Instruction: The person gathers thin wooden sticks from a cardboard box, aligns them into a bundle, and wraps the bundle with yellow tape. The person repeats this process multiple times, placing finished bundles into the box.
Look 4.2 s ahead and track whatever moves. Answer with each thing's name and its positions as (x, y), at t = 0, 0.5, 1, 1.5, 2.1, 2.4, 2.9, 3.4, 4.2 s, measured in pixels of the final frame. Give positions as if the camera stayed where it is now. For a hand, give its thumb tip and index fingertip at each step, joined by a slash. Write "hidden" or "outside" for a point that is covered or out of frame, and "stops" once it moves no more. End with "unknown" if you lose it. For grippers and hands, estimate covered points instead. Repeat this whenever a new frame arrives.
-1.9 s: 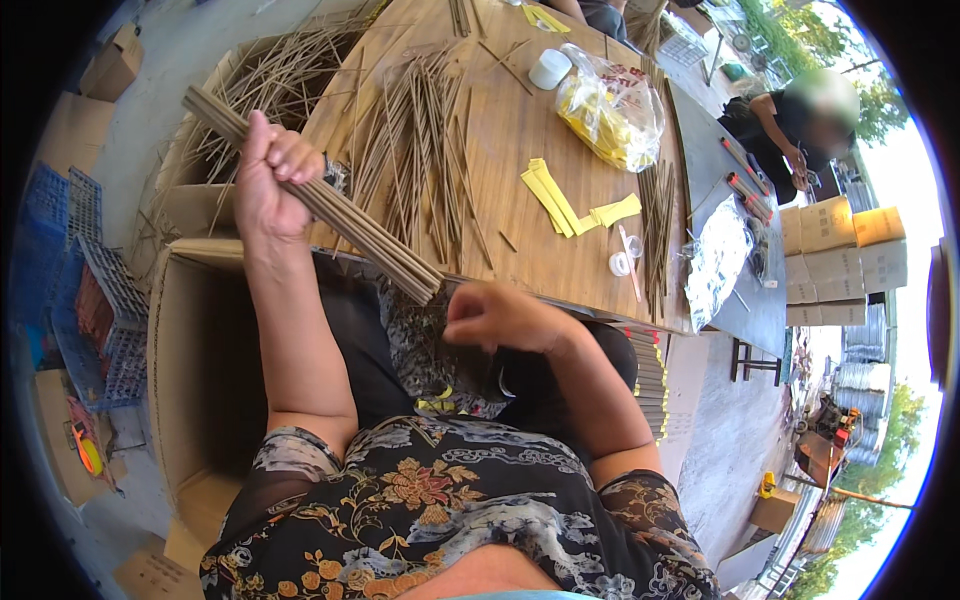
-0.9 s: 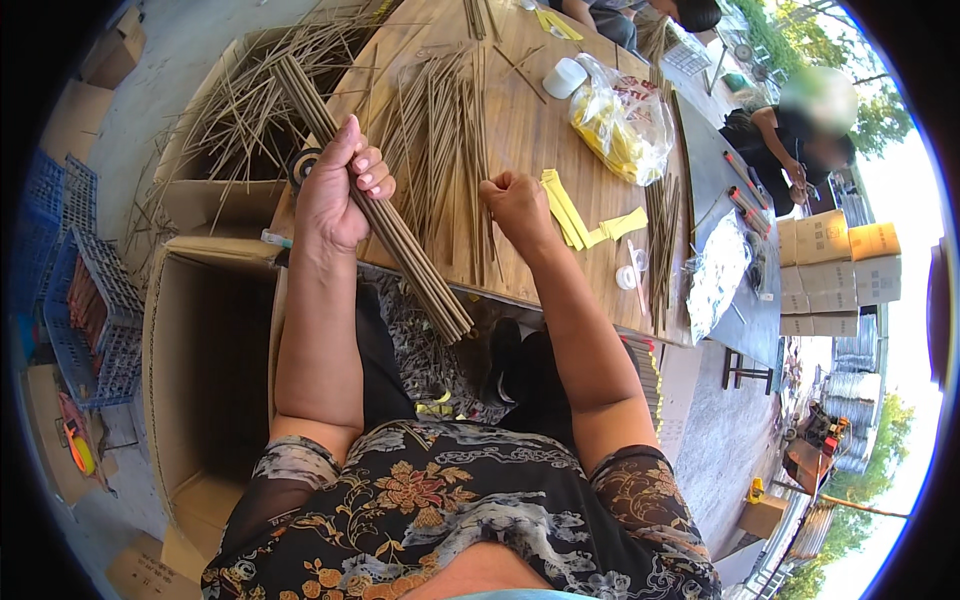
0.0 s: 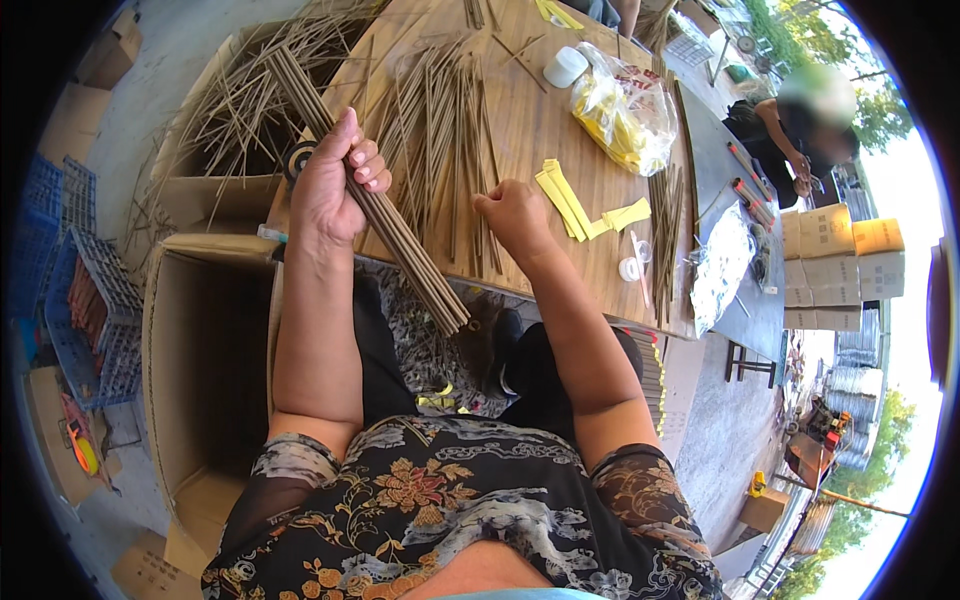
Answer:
bundle of thin wooden sticks: (369, 193) (380, 194) (389, 205) (384, 202) (380, 203) (375, 201) (373, 200) (381, 199) (395, 202)
single thin wooden stick: hidden hidden hidden (457, 179) (419, 201) hidden hidden hidden hidden
left hand: (344, 108)/(348, 140) (366, 116)/(378, 142) (379, 127)/(384, 146) (373, 123)/(373, 145) (378, 126)/(397, 143) (367, 124)/(368, 140) (366, 125)/(368, 141) (372, 127)/(387, 144) (389, 126)/(393, 142)
right hand: (478, 199)/(495, 206) (486, 207)/(491, 220) (440, 251)/(447, 260) (456, 200)/(470, 205) (441, 263)/(450, 264) (445, 197)/(453, 205) (438, 163)/(448, 164) (465, 151)/(474, 162) (506, 203)/(521, 199)

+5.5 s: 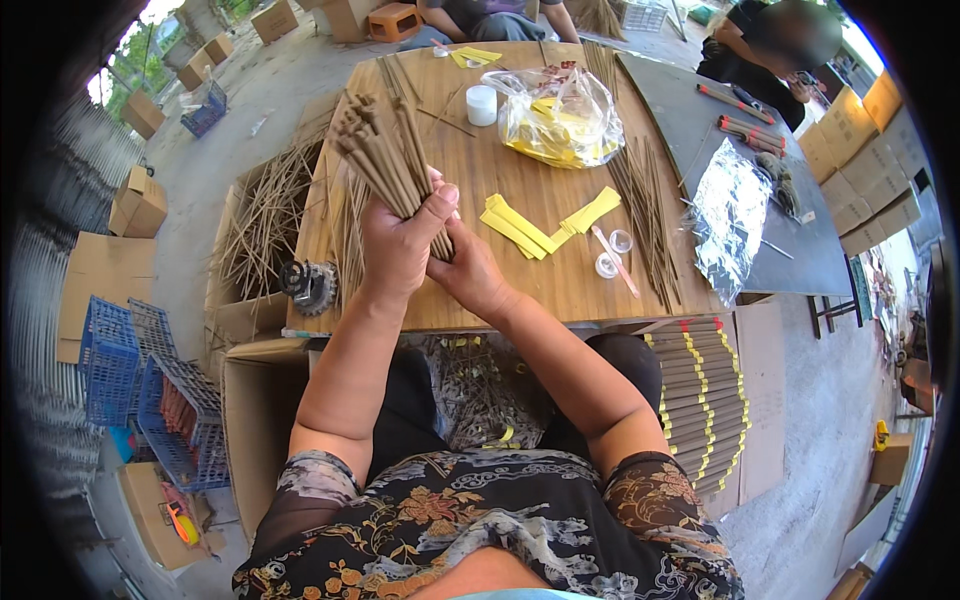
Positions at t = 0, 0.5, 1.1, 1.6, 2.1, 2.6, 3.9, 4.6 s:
bundle of thin wooden sticks: (405, 187) (388, 185) (411, 301) (406, 330) (412, 361) (414, 356) (406, 284) (407, 357)
left hand: (449, 191)/(437, 181) (424, 179)/(420, 177) (381, 201)/(388, 223) (369, 227)/(384, 260) (367, 260)/(377, 285) (369, 252)/(380, 287) (395, 196)/(396, 222) (366, 267)/(376, 309)
right hand: (421, 260)/(429, 225) (413, 257)/(423, 236) (421, 363)/(438, 359) (421, 387)/(442, 389) (429, 418)/(444, 421) (438, 426)/(452, 423) (398, 337)/(426, 342) (402, 399)/(427, 410)

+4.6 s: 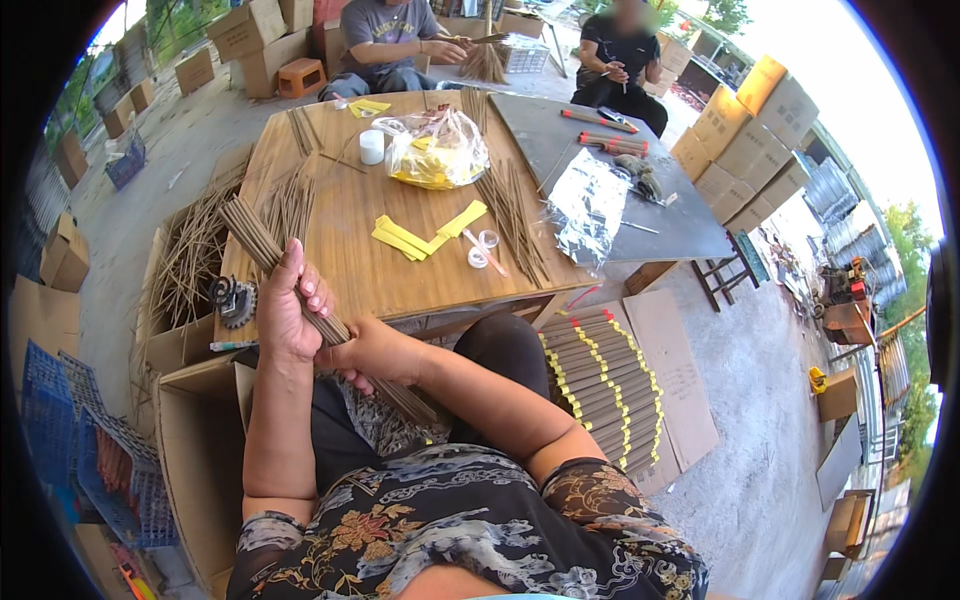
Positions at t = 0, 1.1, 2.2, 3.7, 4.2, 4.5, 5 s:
bundle of thin wooden sticks: (319, 315) (320, 337) (338, 338) (273, 341) (205, 356) (268, 354) (298, 370)
left hand: (291, 242)/(297, 274) (279, 249)/(286, 279) (305, 256)/(308, 276) (253, 292)/(263, 320) (139, 304)/(156, 329) (219, 295)/(230, 321) (230, 281)/(242, 305)
right hand: (318, 357)/(339, 368) (324, 379)/(340, 386) (343, 377)/(361, 380) (336, 396)/(335, 353) (384, 391)/(382, 369) (299, 408)/(311, 361) (319, 414)/(343, 413)

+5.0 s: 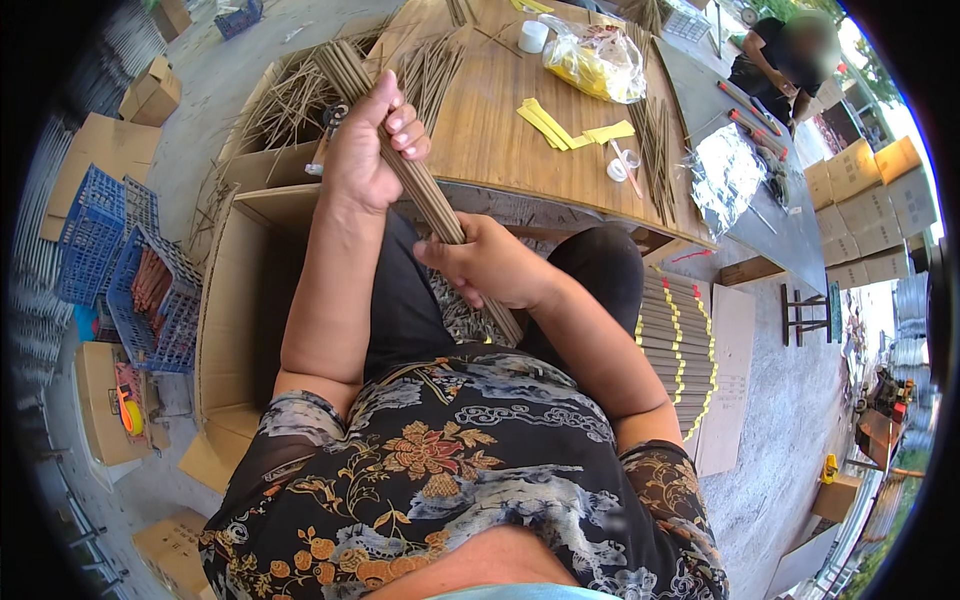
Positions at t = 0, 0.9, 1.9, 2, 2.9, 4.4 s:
bundle of thin wooden sticks: (422, 189) (435, 180) (384, 143) (384, 142) (358, 160) (323, 174)
left hand: (384, 72)/(385, 102) (439, 100)/(439, 135) (394, 95)/(407, 133) (393, 97)/(406, 132) (315, 98)/(335, 123) (248, 133)/(269, 148)
right hand: (423, 245)/(447, 257) (434, 241)/(447, 249) (447, 221)/(465, 206) (449, 220)/(466, 208) (470, 242)/(488, 236) (523, 152)/(467, 170)

